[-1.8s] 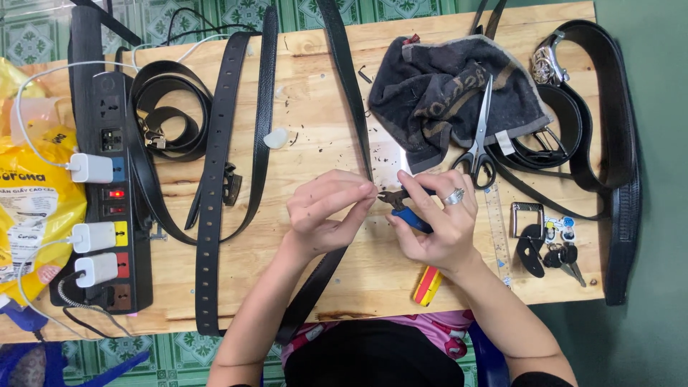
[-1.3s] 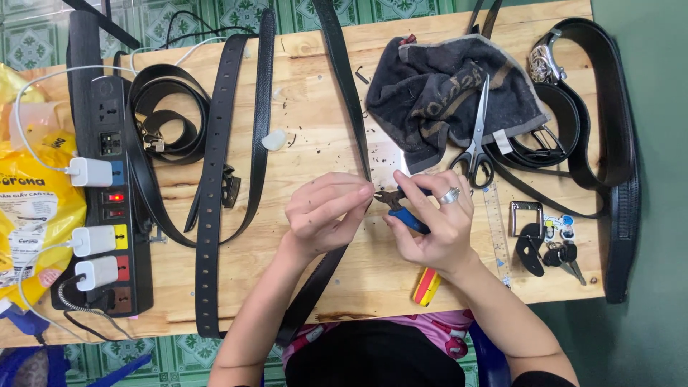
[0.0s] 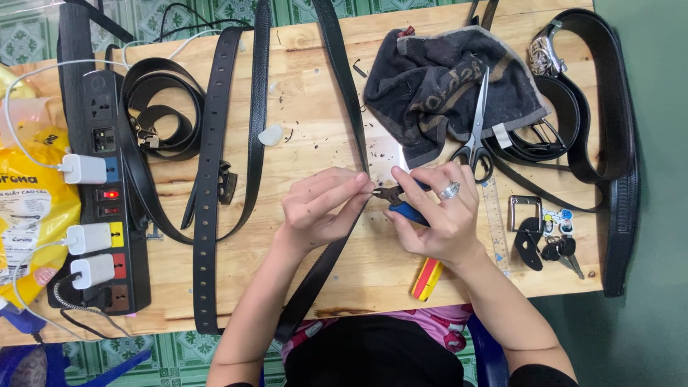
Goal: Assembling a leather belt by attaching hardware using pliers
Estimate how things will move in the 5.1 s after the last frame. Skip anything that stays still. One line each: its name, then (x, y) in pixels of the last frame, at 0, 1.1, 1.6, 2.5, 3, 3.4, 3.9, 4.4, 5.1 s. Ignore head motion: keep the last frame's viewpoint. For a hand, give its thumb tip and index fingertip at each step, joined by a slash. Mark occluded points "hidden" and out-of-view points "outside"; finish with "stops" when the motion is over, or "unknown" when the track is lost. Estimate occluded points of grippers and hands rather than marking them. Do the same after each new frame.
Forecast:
left hand: (368, 188)/(370, 179) (365, 201)/(373, 210) (366, 200)/(372, 210) (363, 200)/(369, 210) (366, 197)/(370, 210) (367, 192)/(366, 205) (364, 205)/(372, 212) (367, 202)/(372, 209) (372, 192)/(351, 162)

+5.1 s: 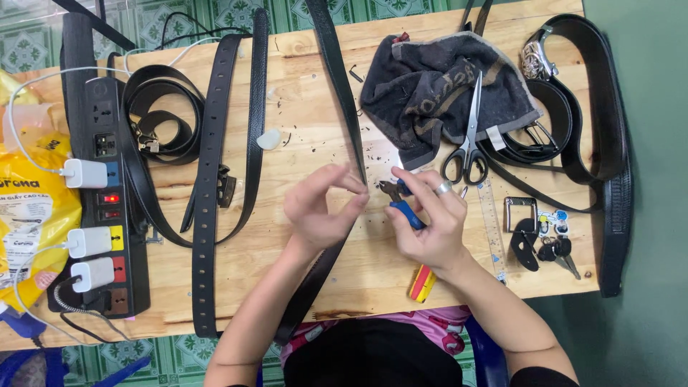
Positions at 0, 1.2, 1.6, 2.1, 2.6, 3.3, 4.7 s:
blue-handled cutting pliers: (403, 203) (378, 215) (379, 213) (387, 218) (388, 216) (402, 202) (398, 193)
left hand: (368, 191)/(347, 163) (356, 188)/(356, 159) (361, 189)/(365, 162) (359, 185)/(366, 164) (362, 187)/(370, 163) (356, 178)/(347, 154) (367, 180)/(362, 174)
right hand: (382, 205)/(391, 168) (377, 212)/(353, 207) (382, 209)/(354, 209) (393, 203)/(361, 221) (391, 201)/(366, 222) (382, 206)/(377, 174) (380, 199)/(396, 162)

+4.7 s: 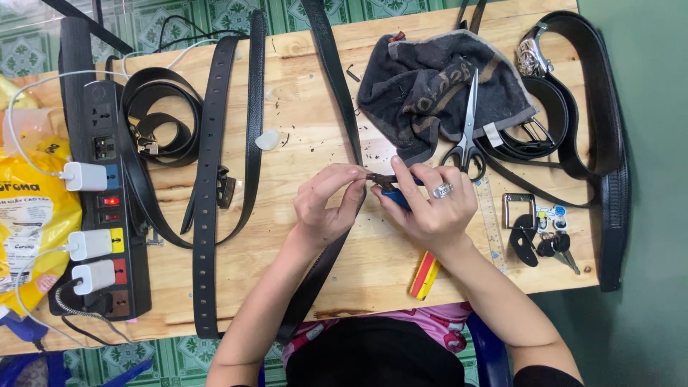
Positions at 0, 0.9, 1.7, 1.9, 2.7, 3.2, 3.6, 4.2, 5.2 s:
blue-handled cutting pliers: (394, 189) (392, 185) (396, 189) (397, 189) (394, 186) (389, 183) (388, 182) (393, 185) (431, 171)
left hand: (364, 177)/(359, 171) (360, 173)/(351, 152) (360, 173)/(348, 152) (364, 175)/(350, 157) (362, 175)/(353, 157) (358, 169)/(350, 147) (358, 168)/(350, 145) (354, 165)/(349, 146) (344, 207)/(358, 196)
right hand: (377, 196)/(392, 159) (378, 191)/(390, 155) (378, 192)/(394, 157) (377, 194)/(395, 159) (378, 190)/(392, 159) (373, 190)/(387, 154) (373, 193)/(385, 156) (374, 183)/(392, 154) (374, 179)/(375, 167)

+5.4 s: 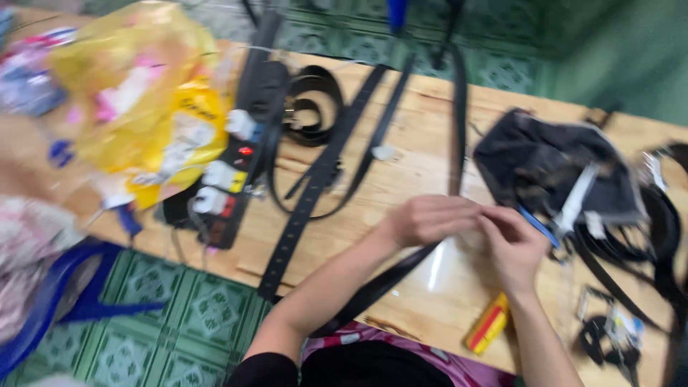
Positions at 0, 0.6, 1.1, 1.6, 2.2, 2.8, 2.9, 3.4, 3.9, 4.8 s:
left hand: (461, 225)/(473, 223) (464, 229)/(476, 222) (454, 226)/(467, 221) (458, 225)/(467, 221) (466, 238)/(481, 230) (494, 226)/(492, 228) (498, 225)/(496, 229) stops
right hand: (480, 217)/(484, 210) (482, 209)/(492, 208) (472, 207)/(477, 207) (471, 206)/(478, 204) (484, 219)/(488, 214) (480, 222)/(488, 219) (481, 222)/(491, 220) (486, 218)/(493, 215) (489, 219)/(496, 221) (490, 218)/(497, 220)

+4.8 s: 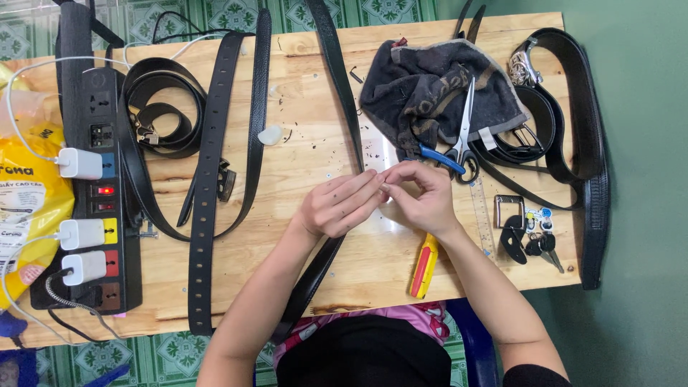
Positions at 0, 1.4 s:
left hand: (382, 196)/(382, 196) (371, 202)/(367, 201)

